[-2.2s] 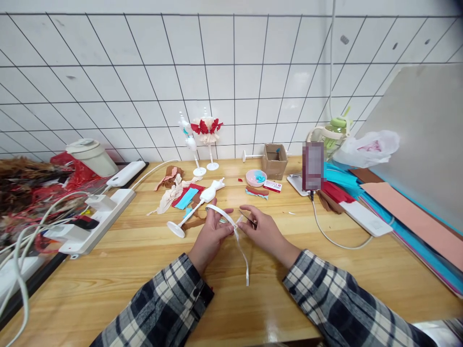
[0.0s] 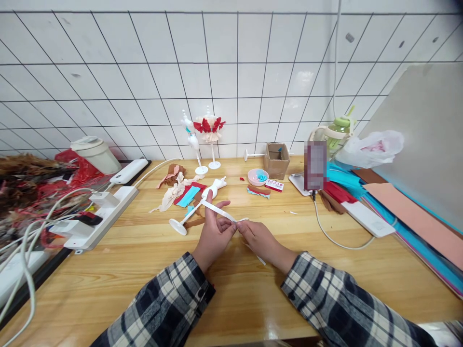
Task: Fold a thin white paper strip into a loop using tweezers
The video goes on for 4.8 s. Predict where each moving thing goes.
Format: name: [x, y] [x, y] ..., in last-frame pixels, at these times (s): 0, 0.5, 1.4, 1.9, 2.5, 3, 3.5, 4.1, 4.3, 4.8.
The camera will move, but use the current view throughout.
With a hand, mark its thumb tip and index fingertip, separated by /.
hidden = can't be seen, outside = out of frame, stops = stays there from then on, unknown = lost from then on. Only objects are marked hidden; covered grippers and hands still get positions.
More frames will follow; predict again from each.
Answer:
dark metal tweezers: hidden hidden hidden hidden [258, 204] [255, 217] [249, 224] [241, 224] [240, 224] hidden
left hand: [239, 223]/[213, 192] [239, 224]/[216, 192] [235, 221]/[213, 193] [233, 218]/[209, 193] [233, 218]/[207, 194] [238, 224]/[216, 196] [243, 229]/[220, 199] [234, 220]/[208, 197] [234, 221]/[209, 196] [240, 223]/[215, 197]
right hand: [237, 223]/[236, 235] [238, 223]/[236, 234] [239, 221]/[242, 237] [239, 222]/[243, 237] [252, 208]/[256, 220] [243, 225]/[243, 225] [245, 228]/[248, 228] [242, 223]/[245, 236] [240, 224]/[243, 234] [238, 226]/[242, 233]

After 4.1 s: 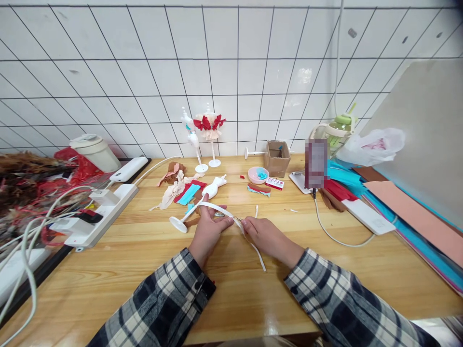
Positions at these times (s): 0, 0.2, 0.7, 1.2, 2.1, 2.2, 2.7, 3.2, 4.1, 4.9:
dark metal tweezers: [241, 222] [240, 222] hidden hidden [255, 227] [260, 220] [251, 220] hidden hidden hidden
left hand: [234, 218]/[208, 195] [234, 219]/[209, 195] [240, 221]/[216, 195] [240, 221]/[214, 194] [229, 216]/[209, 192] [229, 216]/[210, 192] [238, 224]/[219, 197] [237, 221]/[217, 194] [242, 226]/[221, 193] [241, 224]/[218, 192]
right hand: [242, 221]/[245, 234] [241, 222]/[243, 232] [238, 224]/[242, 231] [238, 224]/[242, 232] [253, 234]/[254, 245] [252, 227]/[253, 235] [238, 229]/[240, 227] [249, 212]/[246, 227] [240, 219]/[243, 237] [240, 219]/[239, 234]

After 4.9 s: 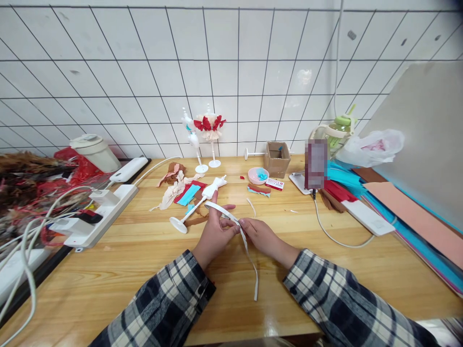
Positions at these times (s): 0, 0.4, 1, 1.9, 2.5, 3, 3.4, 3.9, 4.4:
thin white paper strip: [239, 227] [239, 226] [234, 221] [237, 222] [230, 215] [240, 225] [240, 228] [237, 222] [238, 223]
dark metal tweezers: hidden hidden [238, 221] [239, 222] [244, 213] [251, 219] [252, 214] [239, 220] hidden
left hand: [242, 225]/[218, 193] [241, 222]/[220, 194] [232, 212]/[214, 191] [235, 218]/[213, 191] [226, 210]/[199, 188] [238, 222]/[219, 194] [239, 224]/[220, 196] [234, 218]/[212, 193] [237, 222]/[216, 195]
right hand: [240, 219]/[239, 235] [239, 220]/[238, 233] [239, 220]/[243, 234] [239, 219]/[245, 235] [247, 213]/[247, 227] [243, 222]/[243, 224] [244, 220]/[242, 211] [243, 219]/[245, 234] [241, 222]/[243, 234]

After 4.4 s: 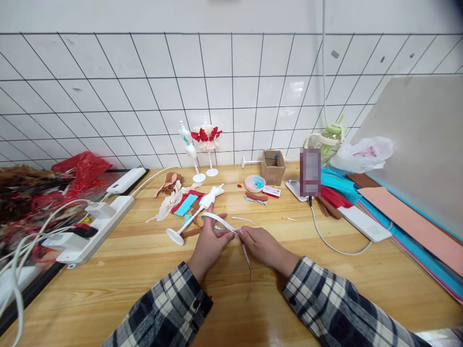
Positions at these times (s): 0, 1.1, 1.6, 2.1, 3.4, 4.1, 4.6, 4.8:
left hand: [235, 231]/[214, 204] [237, 232]/[213, 201] [238, 233]/[214, 201] [234, 232]/[210, 199] [238, 243]/[219, 204] [232, 224]/[216, 201] [237, 231]/[211, 201] [235, 229]/[209, 200]

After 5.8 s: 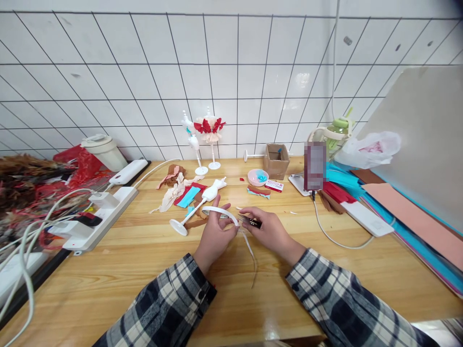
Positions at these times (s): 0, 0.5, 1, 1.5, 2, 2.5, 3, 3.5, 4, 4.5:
thin white paper strip: [237, 226] [236, 224] [235, 223] [236, 224] [235, 224] [233, 222] [227, 214] [238, 225] stops
dark metal tweezers: [251, 221] [239, 227] [238, 223] [239, 223] [251, 232] [262, 225] [274, 201] [251, 221] [250, 224] [251, 219]
left hand: [240, 225]/[220, 195] [232, 220]/[212, 194] [236, 221]/[214, 194] [238, 223]/[215, 192] [233, 220]/[210, 191] [231, 217]/[208, 191] [221, 211]/[197, 191] [241, 225]/[216, 193] [238, 222]/[212, 193] [239, 223]/[212, 193]
right hand: [244, 223]/[240, 212] [240, 225]/[242, 239] [237, 229]/[239, 235] [239, 227]/[241, 236] [238, 236]/[249, 242] [255, 229]/[259, 238] [270, 206]/[269, 204] [242, 224]/[239, 222] [245, 228]/[241, 227] [244, 221]/[240, 221]

